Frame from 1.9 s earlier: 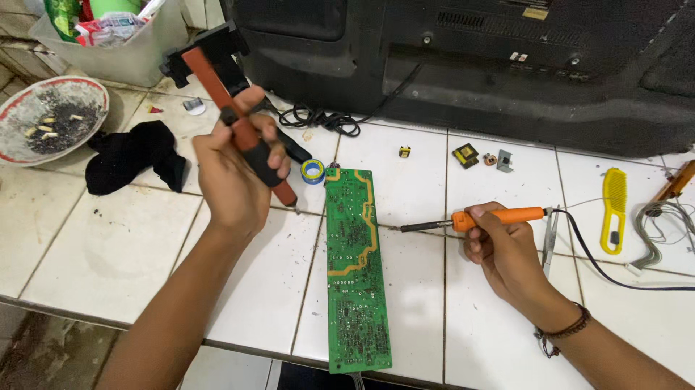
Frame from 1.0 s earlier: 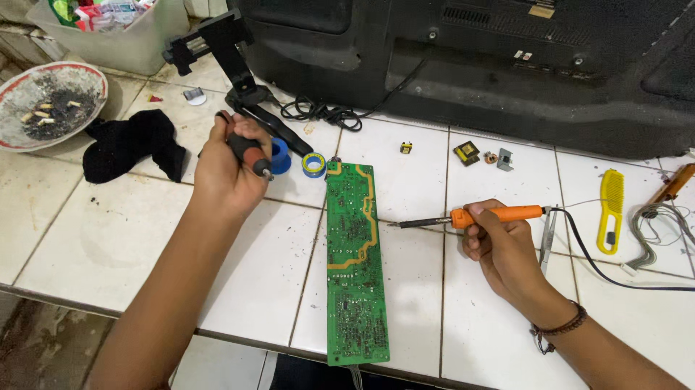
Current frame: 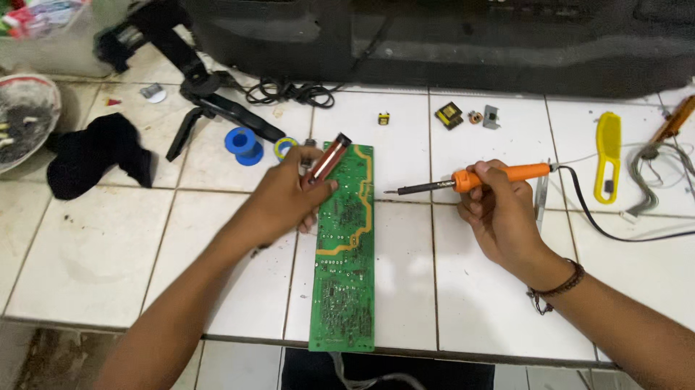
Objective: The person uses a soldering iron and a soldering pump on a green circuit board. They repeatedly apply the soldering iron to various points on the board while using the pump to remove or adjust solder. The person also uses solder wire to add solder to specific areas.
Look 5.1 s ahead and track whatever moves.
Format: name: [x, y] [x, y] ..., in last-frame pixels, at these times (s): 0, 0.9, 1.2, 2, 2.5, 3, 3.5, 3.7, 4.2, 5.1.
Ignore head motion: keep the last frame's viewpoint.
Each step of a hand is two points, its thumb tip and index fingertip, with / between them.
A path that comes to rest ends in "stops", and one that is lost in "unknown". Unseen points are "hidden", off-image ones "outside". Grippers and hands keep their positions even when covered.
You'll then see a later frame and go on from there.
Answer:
orange soldering iron: [475, 179] [484, 177] [487, 176] [450, 210] [453, 221] [471, 207] [493, 186] [491, 186] [496, 202] [496, 208]
red and black desoldering pump: [309, 182] [353, 196] stops
green circuit board: [344, 247] [373, 256] stops
solder wire spool with yellow label: [286, 148] [286, 148] [292, 155] [398, 261] [389, 261] [355, 244] [363, 243] stops
left hand: [332, 184]/[319, 161] [268, 147]/[266, 125] [294, 167]/[293, 135] [403, 273]/[415, 249] [391, 271]/[413, 251] [384, 236]/[380, 240] [382, 228]/[374, 232] [380, 227]/[372, 232] [380, 225]/[374, 231] [385, 224]/[375, 230]
right hand: [478, 164]/[471, 173] [500, 157]/[483, 169] [512, 154]/[484, 168] [431, 253]/[439, 235] [431, 256]/[455, 259] [529, 244]/[469, 203] [492, 166]/[507, 196] [494, 169]/[504, 192] [494, 183]/[521, 209] [499, 193]/[522, 212]

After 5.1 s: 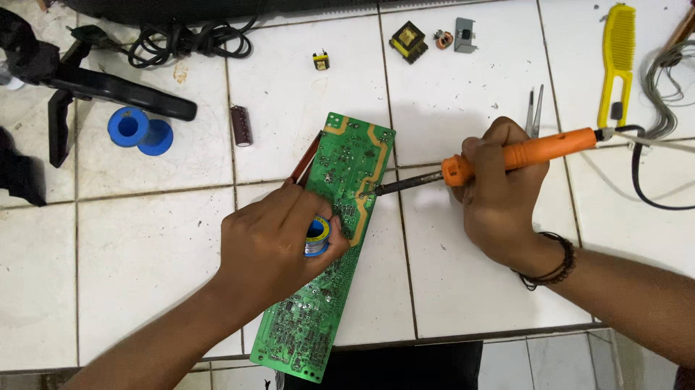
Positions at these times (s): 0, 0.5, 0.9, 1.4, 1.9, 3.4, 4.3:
orange soldering iron: [472, 166] [473, 166] [471, 168] [470, 165] [470, 164] [488, 279] [476, 317]
green circuit board: [327, 253] [327, 253] [327, 253] [327, 253] [327, 253] [304, 309] [310, 302]
solder wire spool with yellow label: [316, 235] [318, 234] [318, 233] [318, 233] [319, 234] [322, 267] [325, 272]
left hand: [332, 210]/[319, 221] [332, 209]/[321, 220] [333, 210]/[322, 219] [333, 209]/[324, 219] [334, 208]/[323, 218] [353, 272]/[338, 265] [347, 274]/[342, 265]
right hand: [475, 144]/[505, 168] [473, 146]/[499, 168] [465, 144]/[493, 168] [466, 137]/[497, 166] [470, 140]/[494, 166] [488, 263]/[487, 270] [480, 297]/[475, 302]

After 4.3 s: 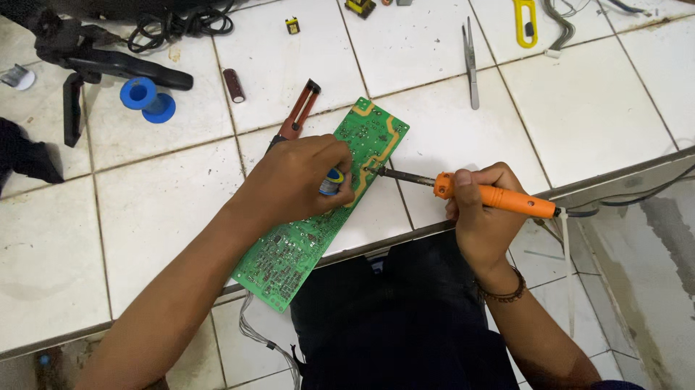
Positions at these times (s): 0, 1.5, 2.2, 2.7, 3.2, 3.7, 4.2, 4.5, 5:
orange soldering iron: [459, 188] [460, 188] [457, 191] [453, 199] [460, 205] stops
solder wire spool with yellow label: [331, 181] [339, 183] [342, 182] [253, 121] [248, 126] hidden hidden hidden hidden
left hand: [350, 181]/[344, 169] [352, 174]/[343, 172] [354, 172]/[345, 171] [270, 116]/[268, 108] [258, 121]/[256, 104] [288, 134]/[282, 119] [294, 146]/[281, 125] [290, 140]/[286, 124] [299, 140]/[290, 128]
right hand: [458, 165]/[457, 182] [467, 170]/[471, 185] [464, 172]/[469, 186] [461, 180]/[465, 197] [466, 191]/[471, 202] [475, 189]/[480, 203] [470, 194]/[478, 204] stops

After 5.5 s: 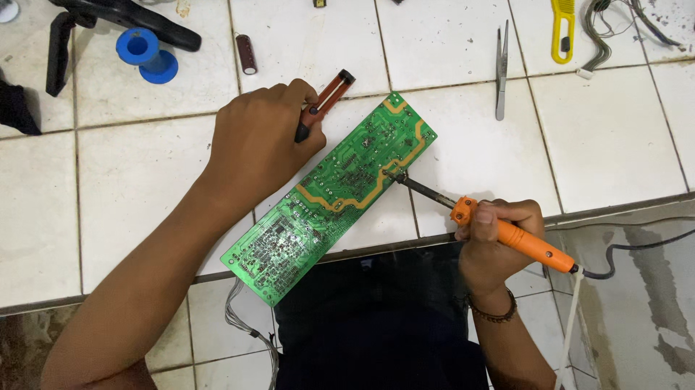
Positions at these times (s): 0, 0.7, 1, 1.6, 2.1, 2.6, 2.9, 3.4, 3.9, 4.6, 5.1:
orange soldering iron: [478, 219] [475, 227] [471, 229] [464, 233] [449, 239] [451, 256] [445, 263] [447, 262] [449, 259] [452, 249] [469, 237]
red and black desoldering pump: [306, 121] [301, 123] [301, 124] [295, 91] [325, 139] [346, 158] [347, 161] [342, 162] [336, 165] [354, 152] [347, 157]
green circuit board: [331, 198] [331, 198] [331, 198] [331, 198] [327, 200] [321, 210] [324, 212] [322, 213] [321, 215] [315, 220] [321, 221]
left hand: [311, 123]/[304, 110] [307, 123]/[302, 113] [320, 135]/[304, 113] [291, 79]/[318, 78] [358, 160]/[350, 137] [356, 177]/[365, 150] [357, 178]/[364, 160] [355, 178]/[364, 157] [354, 180]/[362, 159] [349, 171]/[357, 130] [360, 178]/[369, 138]
right hand: [489, 203]/[491, 215] [484, 212]/[491, 224] [481, 218]/[487, 229] [473, 217]/[479, 234] [453, 227]/[459, 235] [455, 245]/[461, 259] [450, 253]/[456, 268] [452, 252]/[460, 265] [455, 249]/[460, 263] [466, 251]/[461, 246] [480, 226]/[488, 238]

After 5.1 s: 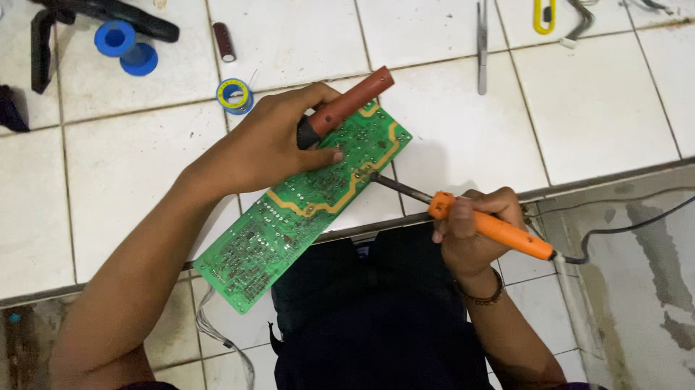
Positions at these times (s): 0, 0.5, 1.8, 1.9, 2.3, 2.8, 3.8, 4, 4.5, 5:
orange soldering iron: [454, 211] [458, 207] [455, 207] [456, 208] [450, 210] [447, 213] [461, 201] [510, 154] outside [397, 68]
red and black desoldering pump: [315, 127] [317, 129] [296, 96] [294, 83] [294, 78] [163, 60] [283, 162] [295, 186] [320, 161] [294, 256]
green circuit board: [305, 202] [304, 204] [303, 205] [303, 205] [303, 205] [303, 205] [316, 204] [311, 209] [313, 173] [324, 141]
left hand: [341, 156]/[347, 115] [336, 156]/[342, 124] [319, 94]/[334, 69] [309, 83]/[329, 70] [297, 73]/[316, 29] [67, 38]/[142, 102] [335, 198]/[289, 160] [334, 239]/[287, 155] [301, 221]/[363, 148] [335, 244]/[286, 186]
right hand: [464, 199]/[473, 211] [468, 190]/[481, 206] [466, 192]/[475, 208] [465, 193]/[476, 209] [462, 196]/[465, 211] [453, 198]/[462, 210] [470, 190]/[472, 199] [529, 146]/[514, 152] outside/[465, 0] [389, 37]/[408, 73]

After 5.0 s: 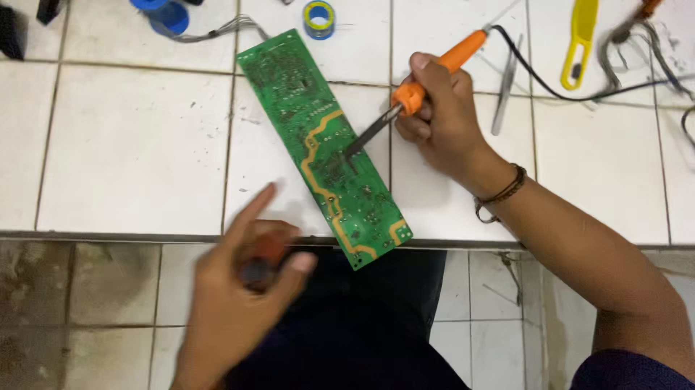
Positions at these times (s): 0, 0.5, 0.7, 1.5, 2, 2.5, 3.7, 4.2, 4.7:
orange soldering iron: [416, 91] [399, 107] [397, 109] [400, 116] stops
red and black desoldering pump: [264, 260] [258, 177] [260, 177] [259, 176] [252, 180] [157, 219] [260, 301] [268, 295] [279, 280]
left hand: [310, 258]/[273, 185] [295, 168]/[291, 142] [295, 167]/[299, 156] [290, 168]/[291, 143] [256, 176]/[252, 143] [135, 238]/[118, 196] [269, 319]/[254, 314] [278, 310]/[261, 308] [292, 291]/[274, 291]
right hand: [415, 59]/[426, 99] [388, 78]/[402, 102] [388, 82]/[412, 101] [393, 90]/[411, 108] [393, 92]/[416, 106] [394, 94]/[411, 109] [393, 96]/[411, 112] [396, 96]/[408, 110] [399, 93]/[414, 111]

